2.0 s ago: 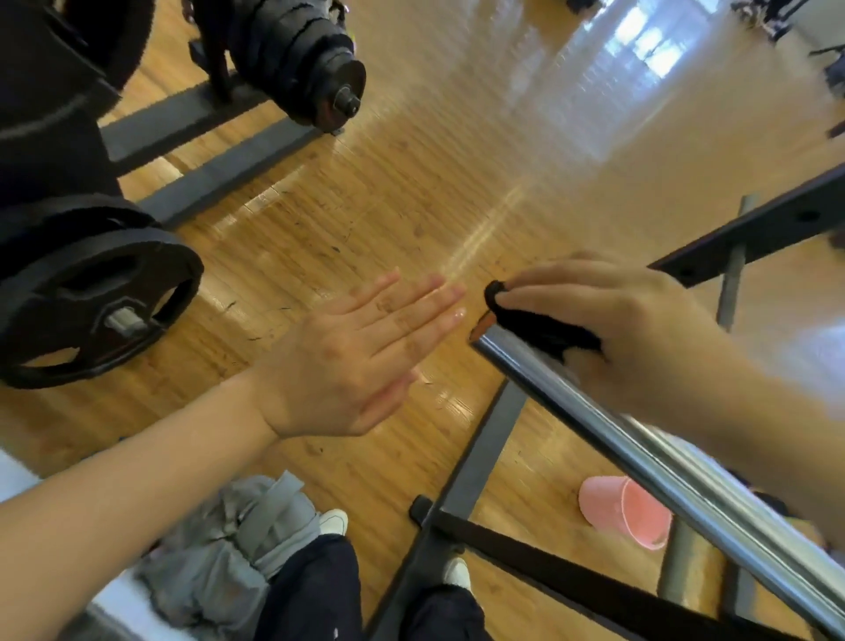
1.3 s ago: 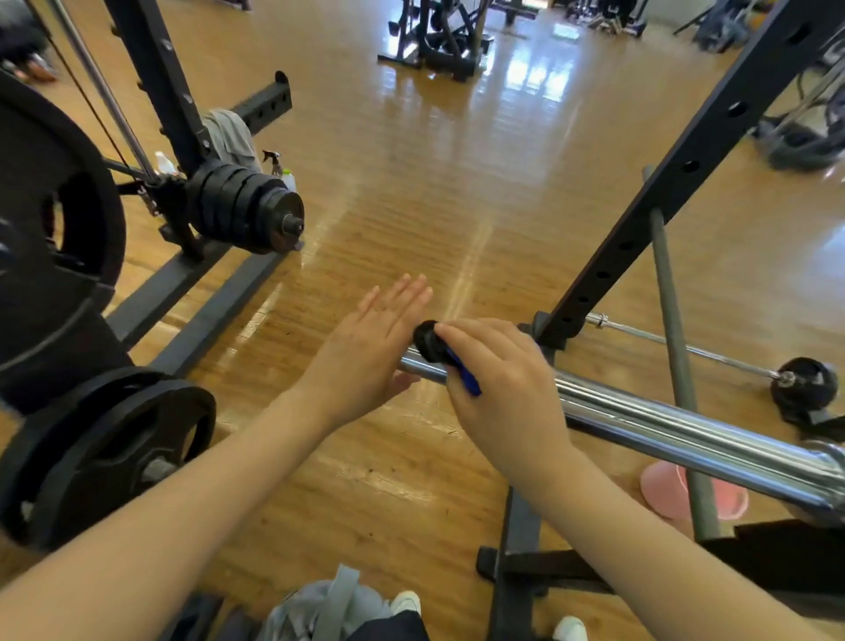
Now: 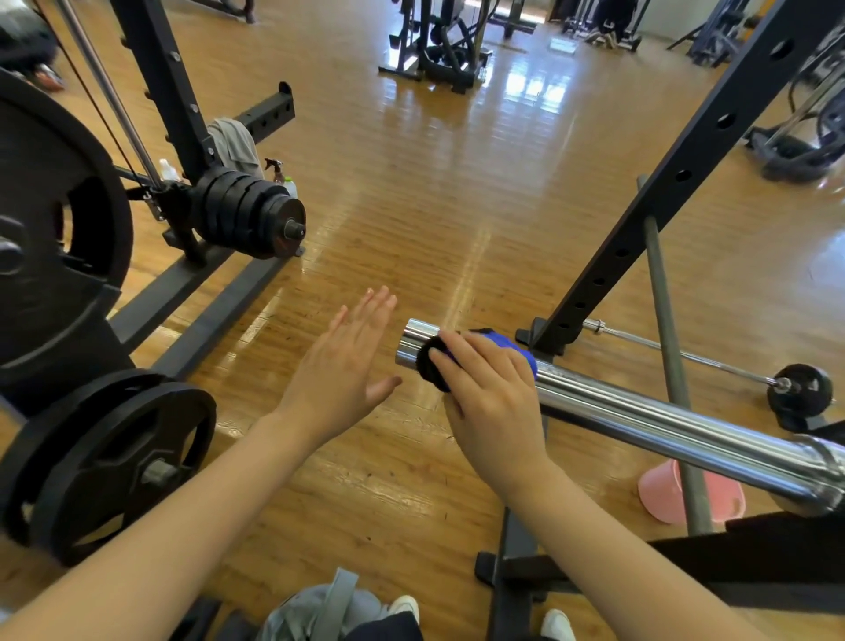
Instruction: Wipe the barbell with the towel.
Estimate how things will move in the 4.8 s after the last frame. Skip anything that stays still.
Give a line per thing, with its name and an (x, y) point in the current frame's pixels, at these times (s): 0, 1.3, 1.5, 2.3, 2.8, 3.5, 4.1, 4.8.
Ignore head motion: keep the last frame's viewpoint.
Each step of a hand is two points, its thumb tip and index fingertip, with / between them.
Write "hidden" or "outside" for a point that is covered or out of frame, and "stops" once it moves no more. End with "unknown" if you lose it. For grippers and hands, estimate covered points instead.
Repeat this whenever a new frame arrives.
blue and black towel: (475, 358) (444, 353) (446, 345) (444, 346) (436, 346) (481, 360) (522, 361) (473, 365)
left hand: (397, 383)/(386, 297) (406, 374)/(423, 303) (408, 351)/(437, 308) (412, 353)/(423, 290) (413, 362)/(409, 273) (399, 370)/(372, 281) (408, 377)/(438, 298) (423, 379)/(434, 290)
right hand: (447, 373)/(436, 345) (451, 353)/(447, 324) (451, 349)/(444, 317) (433, 369)/(418, 345) (417, 372)/(411, 339) (466, 379)/(454, 359) (509, 353)/(512, 314) (478, 378)/(473, 354)

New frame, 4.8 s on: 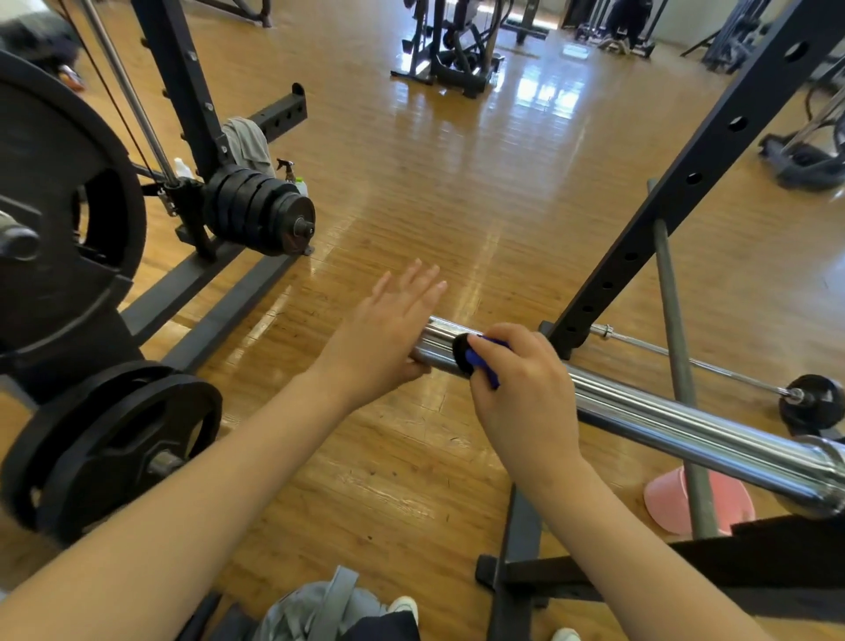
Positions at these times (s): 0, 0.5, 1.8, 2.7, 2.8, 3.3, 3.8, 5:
blue and black towel: (475, 355) (470, 354) (438, 344) (460, 352) (476, 355) (477, 350) (496, 366) (497, 385)
left hand: (425, 369)/(438, 281) (419, 365)/(402, 279) (397, 361)/(419, 296) (415, 362)/(436, 313) (410, 361)/(436, 311) (414, 361)/(437, 303) (416, 365)/(436, 305) (409, 374)/(441, 310)
right hand: (479, 369)/(475, 344) (469, 379)/(462, 343) (443, 371)/(438, 328) (469, 374)/(456, 341) (493, 362)/(479, 333) (482, 354)/(480, 336) (462, 394)/(452, 374) (477, 388)/(515, 343)

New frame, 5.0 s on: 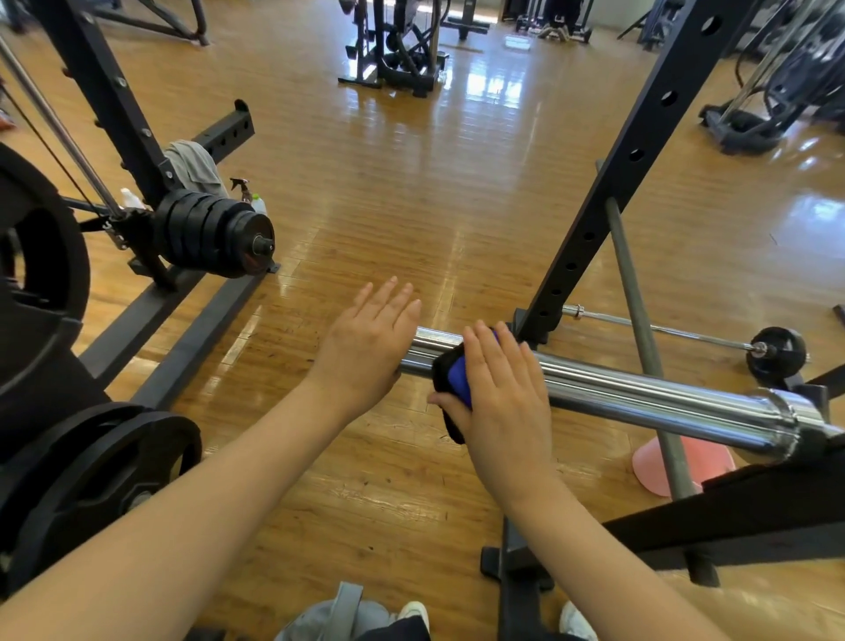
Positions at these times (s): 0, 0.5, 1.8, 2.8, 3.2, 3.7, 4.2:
blue and black towel: (457, 379) (446, 369) (453, 375) (466, 366) (475, 352) (459, 374) (462, 391)
left hand: (373, 380)/(397, 312) (405, 341)/(415, 301) (397, 355)/(416, 303) (402, 348)/(411, 313) (398, 353)/(410, 315) (400, 354)/(410, 315) (395, 364)/(412, 291)
right hand: (437, 385)/(471, 335) (446, 374)/(437, 342) (456, 379)/(447, 341) (459, 372)/(461, 322) (481, 325)/(473, 314) (482, 385)/(461, 348) (481, 400)/(461, 362)

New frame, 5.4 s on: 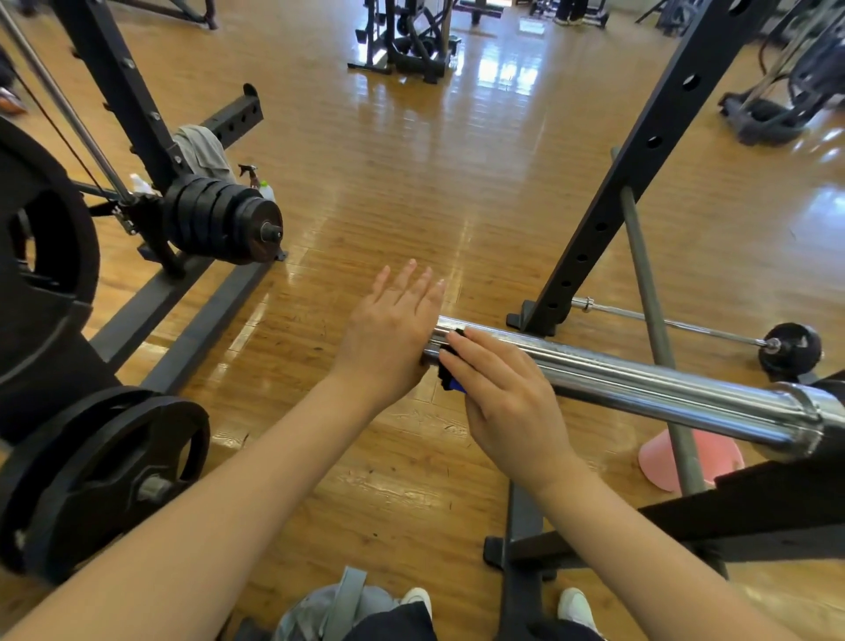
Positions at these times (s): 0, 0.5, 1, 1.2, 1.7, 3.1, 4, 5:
blue and black towel: (452, 371) (447, 374) (449, 366) (470, 376) (457, 372) (458, 372) (480, 379) (466, 369)
left hand: (411, 355)/(424, 290) (417, 333)/(433, 268) (421, 338)/(426, 305) (407, 357)/(422, 295) (385, 357)/(411, 311) (408, 351)/(423, 276) (410, 356)/(421, 306) (435, 329)/(439, 299)
right hand: (469, 370)/(448, 344) (466, 375)/(443, 347) (467, 371)/(449, 335) (486, 378)/(465, 348) (476, 372)/(456, 344) (473, 374)/(456, 337) (497, 380)/(477, 346) (485, 372)/(467, 334)

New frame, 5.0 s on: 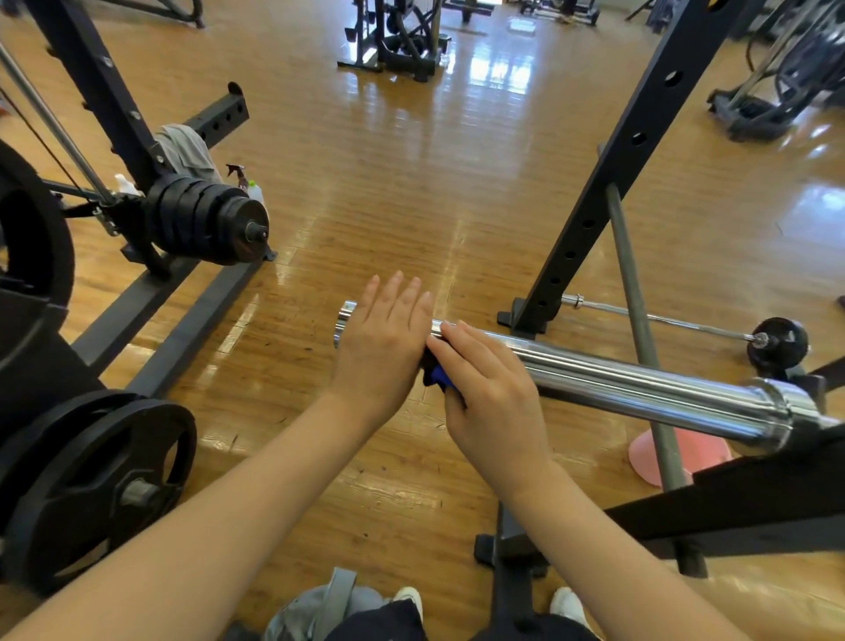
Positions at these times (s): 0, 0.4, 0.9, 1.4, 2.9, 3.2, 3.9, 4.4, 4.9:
blue and black towel: (437, 369) (456, 368) (469, 376) (471, 381) (447, 379) (440, 375) (427, 371) (430, 373) (430, 380)
left hand: (408, 328)/(413, 297) (404, 358)/(419, 306) (399, 344)/(420, 292) (416, 348)/(429, 319) (391, 353)/(412, 288) (390, 338)/(416, 295) (391, 349)/(406, 310) (412, 330)/(418, 297) (410, 341)/(421, 286)
right hand: (457, 371)/(438, 333) (468, 380)/(455, 334) (482, 384)/(467, 347) (487, 382)/(472, 349) (468, 378)/(449, 347) (457, 377)/(445, 340) (450, 372)/(433, 336) (449, 379)/(434, 338) (444, 390)/(432, 346)

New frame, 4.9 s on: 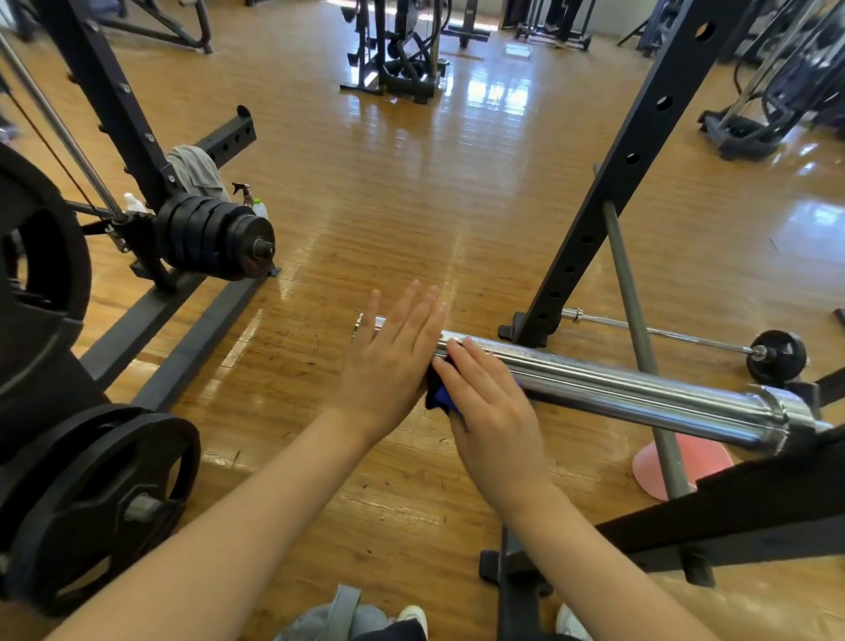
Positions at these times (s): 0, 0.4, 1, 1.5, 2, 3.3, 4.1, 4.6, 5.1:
blue and black towel: (441, 389) (478, 391) (457, 385) (468, 386) (478, 392) (464, 381) (453, 382) (445, 384) (438, 385)
left hand: (421, 351)/(431, 299) (399, 354)/(425, 305) (401, 361)/(422, 307) (403, 352)/(424, 312) (388, 368)/(417, 293) (422, 343)/(439, 266) (413, 369)/(424, 321) (424, 337)/(437, 283) (424, 361)/(442, 290)
right hand: (455, 398)/(444, 355) (494, 389)/(477, 354) (470, 393)/(460, 350) (485, 389)/(472, 351) (494, 393)/(478, 354) (480, 390)/(468, 341) (466, 380)/(452, 341) (462, 382)/(448, 345) (453, 380)/(437, 348)

